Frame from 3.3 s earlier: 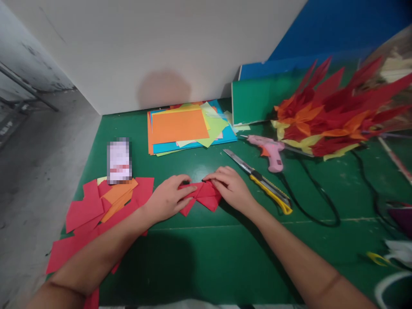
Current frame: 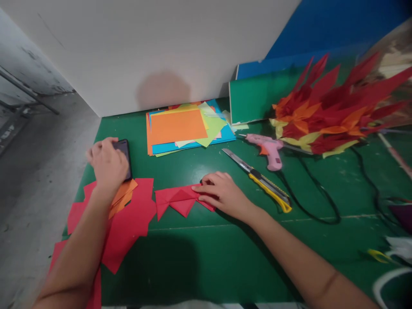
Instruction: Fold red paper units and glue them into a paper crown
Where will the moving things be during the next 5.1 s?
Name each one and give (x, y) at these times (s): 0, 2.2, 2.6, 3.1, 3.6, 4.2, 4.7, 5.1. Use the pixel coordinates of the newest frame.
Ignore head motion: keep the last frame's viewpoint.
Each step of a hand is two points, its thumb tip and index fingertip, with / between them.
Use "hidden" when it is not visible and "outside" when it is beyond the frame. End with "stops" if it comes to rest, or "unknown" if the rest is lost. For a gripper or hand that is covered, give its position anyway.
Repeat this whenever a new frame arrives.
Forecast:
red folded paper crown: (183, 198) (203, 194) stops
pink hot glue gun: (268, 148) hidden (224, 168) (221, 170) (220, 173) (227, 174) (259, 140) (255, 144)
left hand: (121, 152)/(123, 143) (188, 189)/(192, 190) (185, 189)/(188, 187) (185, 188)/(187, 186) (185, 188)/(187, 187) (186, 189)/(188, 187) (190, 190)/(190, 194) (191, 191)/(189, 194)

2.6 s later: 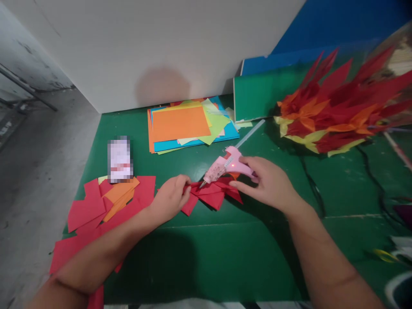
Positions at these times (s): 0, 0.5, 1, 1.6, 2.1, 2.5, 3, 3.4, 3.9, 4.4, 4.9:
pink hot glue gun: (228, 167) (224, 169) (224, 171) (232, 172) (264, 138) (259, 143) (270, 137) (266, 140) stops
left hand: (188, 187)/(191, 185) (187, 187)/(190, 185) (188, 187)/(190, 185) (189, 187)/(191, 185) (193, 188)/(193, 192) (194, 190)/(192, 193) (193, 190)/(192, 193) (193, 190)/(192, 193) (194, 190)/(193, 191) (194, 191)/(199, 187) (195, 192)/(201, 188)
right hand: (231, 179)/(234, 163) (227, 174)/(230, 167) (230, 173)/(229, 167) (235, 175)/(243, 170) (267, 152)/(271, 141) (266, 153)/(269, 147) (271, 154)/(278, 148) (271, 150)/(269, 148) (214, 193)/(204, 195) (210, 194)/(202, 194) (209, 192)/(202, 192)

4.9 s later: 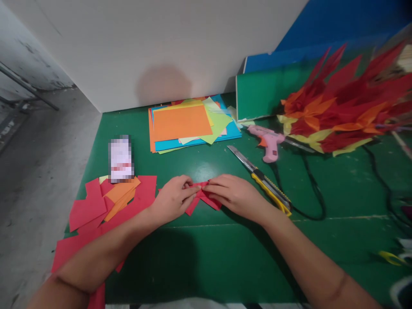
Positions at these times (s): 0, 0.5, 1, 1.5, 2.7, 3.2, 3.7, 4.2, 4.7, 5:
red folded paper crown: (200, 194) (200, 194) (200, 192) (207, 194) (207, 205) (207, 204) (206, 207) (207, 211) (212, 215) (213, 217)
left hand: (196, 192)/(202, 188) (196, 193)/(197, 195) (200, 199)/(196, 201) (199, 195)/(203, 188) (217, 192)/(212, 179) (212, 191)/(212, 181) (209, 194)/(212, 189) (212, 199)/(215, 195) (216, 201)/(218, 199) (219, 203)/(216, 202)
right hand: (211, 193)/(203, 192) (211, 193)/(202, 191) (213, 193)/(200, 191) (225, 182)/(216, 162) (229, 197)/(216, 177) (228, 204)/(214, 181) (223, 202)/(209, 190) (220, 200)/(215, 197) (220, 202)/(225, 205) (218, 204)/(223, 206)

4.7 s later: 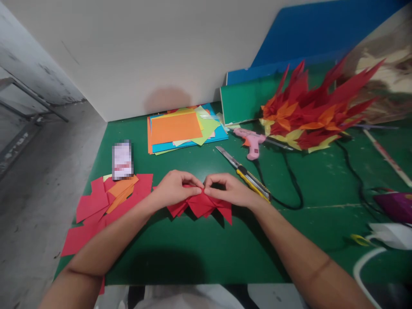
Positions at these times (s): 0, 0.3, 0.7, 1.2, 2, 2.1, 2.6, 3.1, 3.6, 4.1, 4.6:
red folded paper crown: (198, 203) (198, 204) (198, 199) (198, 187) (190, 167) (189, 159) (190, 156) (179, 120) (171, 125) stops
stack of red paper strips: (132, 202) (132, 202) (132, 202) (132, 202) (132, 202) (132, 202) (132, 202) (132, 202) (132, 202) (123, 220) (147, 210)
left hand: (201, 190)/(203, 189) (203, 191)/(202, 192) (200, 187)/(199, 190) (193, 165)/(191, 169) (156, 146)/(158, 165) (154, 142)/(163, 153) (166, 160)/(165, 151) (165, 123)/(166, 123) (143, 129)/(138, 123) (122, 248)/(111, 210) (167, 253)/(162, 221)
right hand: (203, 190)/(209, 194) (202, 192)/(207, 195) (206, 195)/(215, 197) (239, 160)/(208, 171) (226, 161)/(221, 143) (227, 161)/(229, 139) (225, 160)/(228, 136) (218, 167)/(216, 144) (212, 174)/(207, 153) (199, 187)/(192, 169) (195, 193)/(187, 175)

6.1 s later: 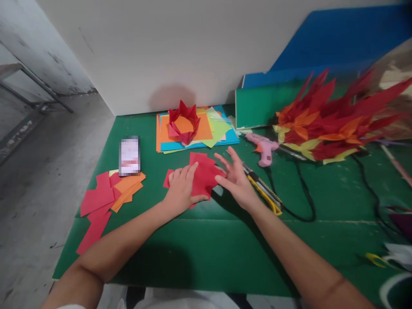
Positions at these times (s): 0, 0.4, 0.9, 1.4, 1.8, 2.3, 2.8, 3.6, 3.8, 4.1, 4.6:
stack of red paper strips: (199, 178) (195, 178) (204, 172) (213, 178) (202, 176) (206, 176) (214, 183) (214, 173) (212, 174) (208, 176) (203, 172)
single red paper strip: hidden hidden hidden (184, 161) (184, 161) (184, 161) (185, 162) (131, 207) (133, 207) (134, 199) (134, 199)
left hand: (208, 196)/(198, 164) (208, 197)/(200, 166) (199, 182)/(191, 161) (189, 174)/(193, 170) (192, 178)/(189, 165) (192, 184)/(191, 171) (182, 168)/(188, 161) (141, 241)/(137, 209) (146, 227)/(134, 192) (189, 193)/(178, 158) (184, 175)/(186, 169)
right hand: (215, 174)/(227, 146) (198, 178)/(200, 150) (213, 168)/(219, 147) (216, 170)/(217, 154) (211, 175)/(212, 161) (216, 173)/(221, 156) (217, 181)/(218, 179) (219, 171)/(224, 168) (217, 172)/(222, 168) (215, 173)/(218, 167) (213, 171)/(218, 156)

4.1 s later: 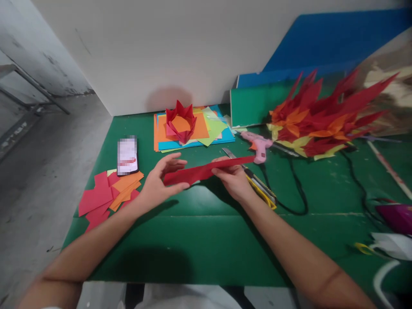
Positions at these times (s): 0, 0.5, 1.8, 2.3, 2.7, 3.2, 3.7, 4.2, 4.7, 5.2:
stack of red paper strips: (205, 172) (201, 170) (193, 164) (191, 166) (191, 169) (190, 168) (191, 170) (192, 162) (189, 192) (190, 189)
left hand: (186, 189)/(176, 155) (182, 173)/(184, 167) (172, 162)/(176, 160) (178, 174)/(174, 158) (177, 173)/(176, 161) (176, 170)/(174, 160) (178, 172)/(179, 165) (182, 170)/(176, 165) (187, 175)/(191, 172) (186, 172)/(186, 169)
right hand: (212, 169)/(215, 164) (210, 168)/(215, 153) (214, 164)/(215, 158) (204, 172)/(208, 151) (209, 169)/(205, 157) (207, 168)/(198, 166) (208, 166)/(203, 159) (203, 163)/(203, 165) (193, 177)/(194, 179) (193, 173)/(189, 171)

